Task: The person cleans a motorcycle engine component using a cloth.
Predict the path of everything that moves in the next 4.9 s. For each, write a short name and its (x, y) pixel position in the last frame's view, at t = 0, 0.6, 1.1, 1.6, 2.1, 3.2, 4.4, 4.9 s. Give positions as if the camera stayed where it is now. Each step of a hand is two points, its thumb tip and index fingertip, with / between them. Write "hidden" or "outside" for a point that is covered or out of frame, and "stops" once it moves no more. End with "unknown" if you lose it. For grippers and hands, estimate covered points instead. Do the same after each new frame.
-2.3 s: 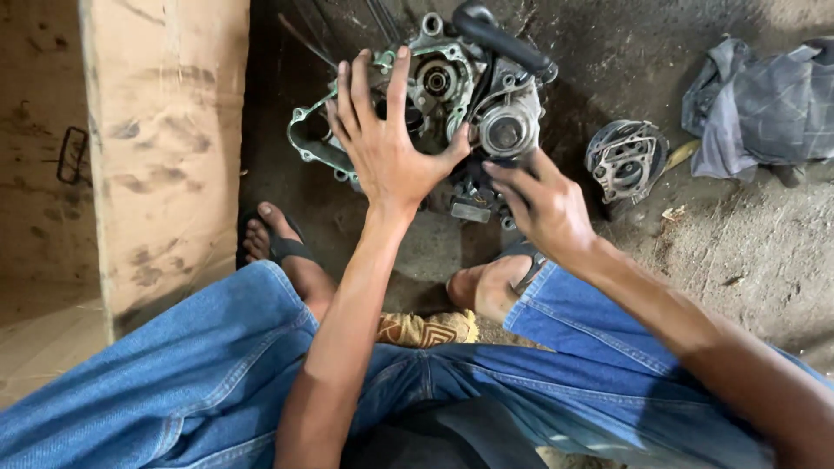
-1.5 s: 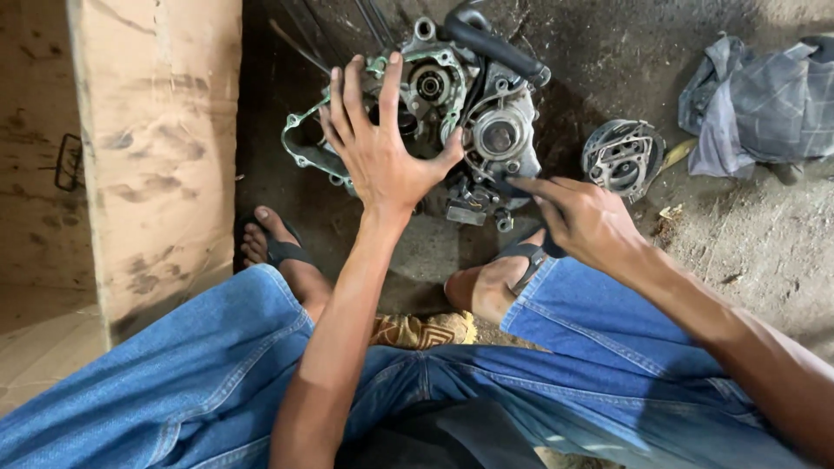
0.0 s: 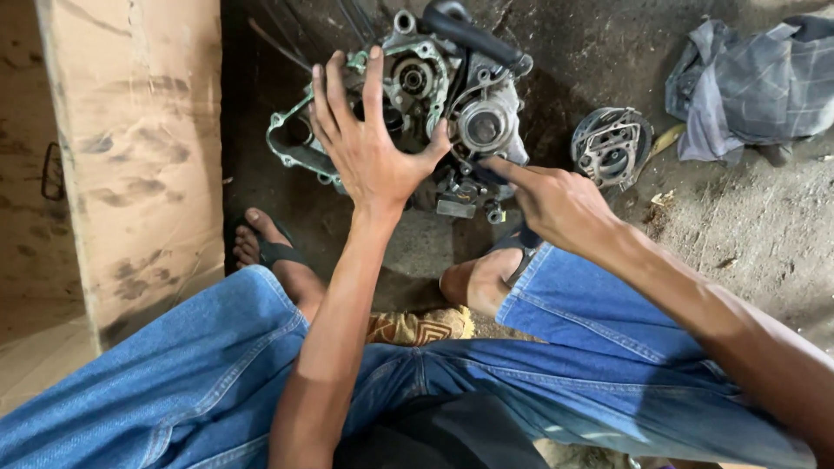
dark navy cleaning cloth: (495, 175) (523, 173) (551, 178) (524, 171) (519, 161) (519, 169) (530, 163) (536, 156)
right hand: (517, 191)/(488, 161) (544, 204)/(501, 162) (549, 195)/(533, 159) (518, 176)/(529, 169) (505, 172)/(518, 152) (521, 192)/(516, 169) (529, 184)/(516, 160) (529, 195)/(521, 144)

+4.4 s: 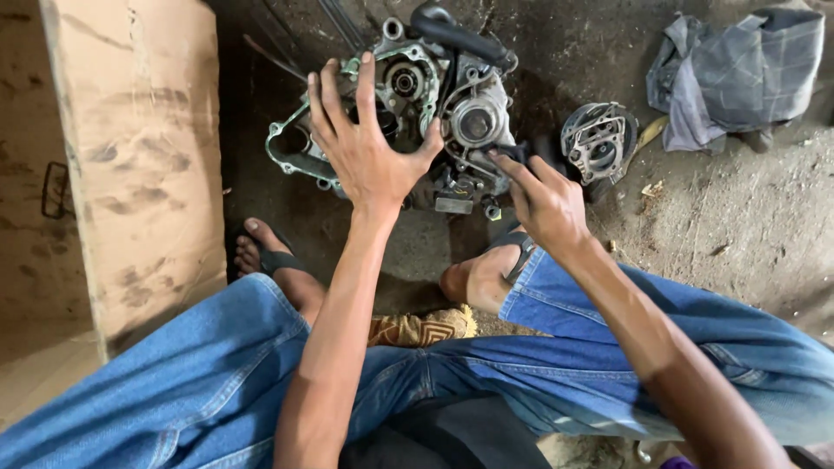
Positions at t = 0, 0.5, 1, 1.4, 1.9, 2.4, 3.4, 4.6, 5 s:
dark navy cleaning cloth: (512, 155) (517, 147) (513, 170) (512, 163) (526, 164) (498, 227) (486, 211) (500, 176) (505, 227)
right hand: (512, 175)/(498, 153) (514, 185)/(502, 137) (515, 211)/(503, 155) (521, 202)/(513, 148) (534, 166)/(542, 146) (510, 215)/(530, 192) (490, 203)/(500, 206) (502, 197)/(504, 176) (537, 207)/(536, 197)

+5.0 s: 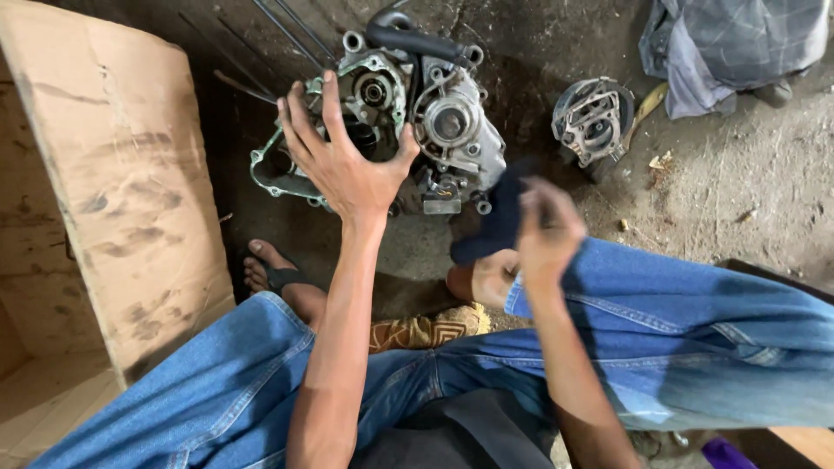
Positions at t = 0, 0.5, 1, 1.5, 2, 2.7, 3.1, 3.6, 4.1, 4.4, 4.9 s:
dark navy cleaning cloth: (499, 218) (494, 166) (506, 107) (510, 109) (487, 107) (483, 107) (497, 122) (493, 115) (476, 95) (491, 116) (495, 116)
right hand: (529, 193)/(527, 183) (498, 196)/(493, 171) (491, 101)/(498, 87) (503, 116)/(502, 102) (489, 132)/(486, 115) (485, 129)/(477, 109) (500, 142)/(491, 125) (485, 147)/(468, 114) (480, 122)/(460, 86) (490, 146)/(472, 116) (492, 135)/(480, 116)

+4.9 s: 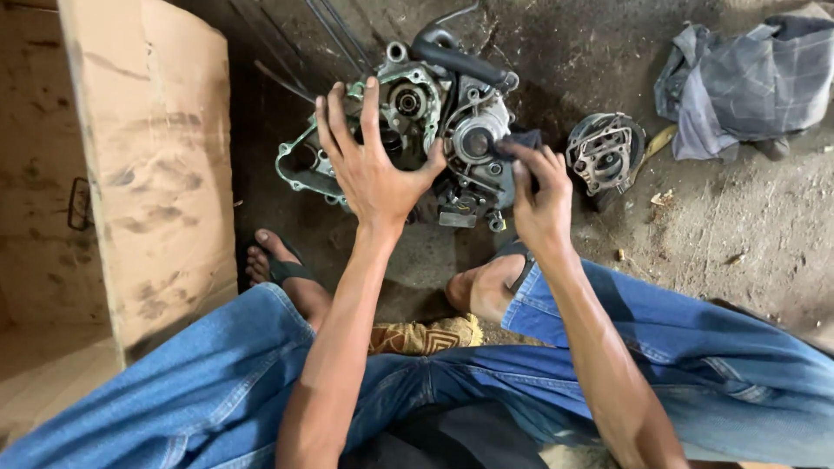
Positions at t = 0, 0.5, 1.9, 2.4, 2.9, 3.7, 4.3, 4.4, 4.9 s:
dark navy cleaning cloth: (521, 145) (507, 134) (480, 124) (484, 123) (520, 132) (521, 147) (518, 146) (516, 145) (505, 126)
right hand: (516, 163)/(506, 143) (508, 143)/(513, 128) (493, 131)/(492, 117) (488, 129)/(487, 116) (526, 147)/(530, 135) (525, 160)/(528, 145) (505, 170)/(507, 155) (514, 169)/(518, 158) (501, 140)/(507, 126)

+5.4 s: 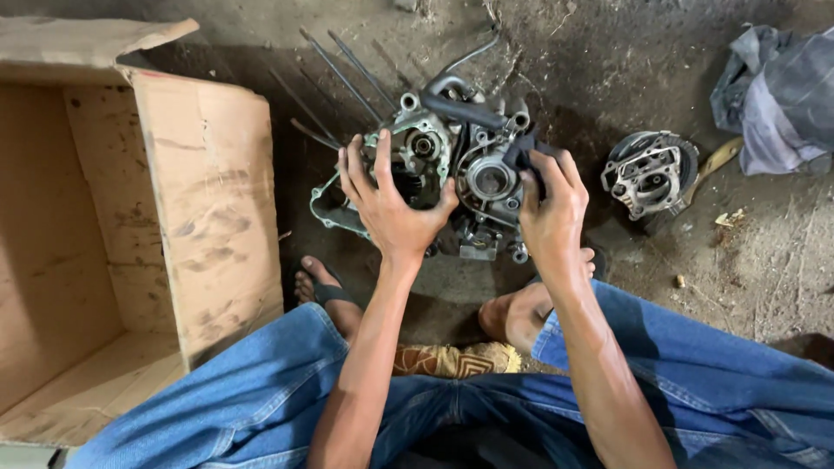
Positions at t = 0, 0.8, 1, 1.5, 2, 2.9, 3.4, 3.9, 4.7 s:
dark navy cleaning cloth: (526, 156) (525, 158) (531, 162) (530, 155) (542, 161) (527, 142) (527, 149) (542, 143) (536, 133)
right hand: (527, 177)/(531, 157) (528, 171)/(532, 155) (532, 182)/(536, 165) (520, 177)/(522, 161) (528, 203)/(513, 172) (511, 154)/(533, 122) (507, 154)/(527, 142) (542, 134)/(549, 116) (531, 172)/(520, 145)

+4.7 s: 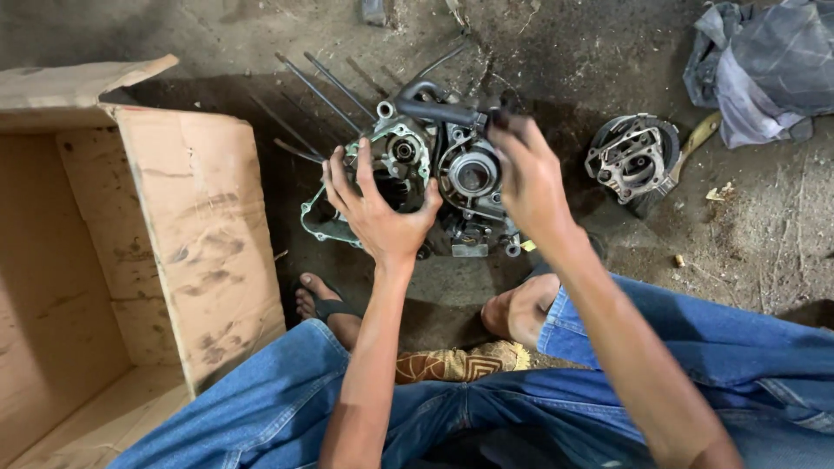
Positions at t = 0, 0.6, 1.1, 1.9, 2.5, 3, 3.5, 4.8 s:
dark navy cleaning cloth: (508, 117) (533, 146) (517, 126) (504, 106) (525, 135) (513, 143) (512, 142) (503, 167)
right hand: (509, 157)/(494, 131) (514, 169)/(500, 138) (506, 130)/(517, 118) (497, 113)/(509, 106) (487, 155)/(485, 143) (510, 140)/(510, 129) (510, 173)/(489, 154) (509, 199)/(506, 170)

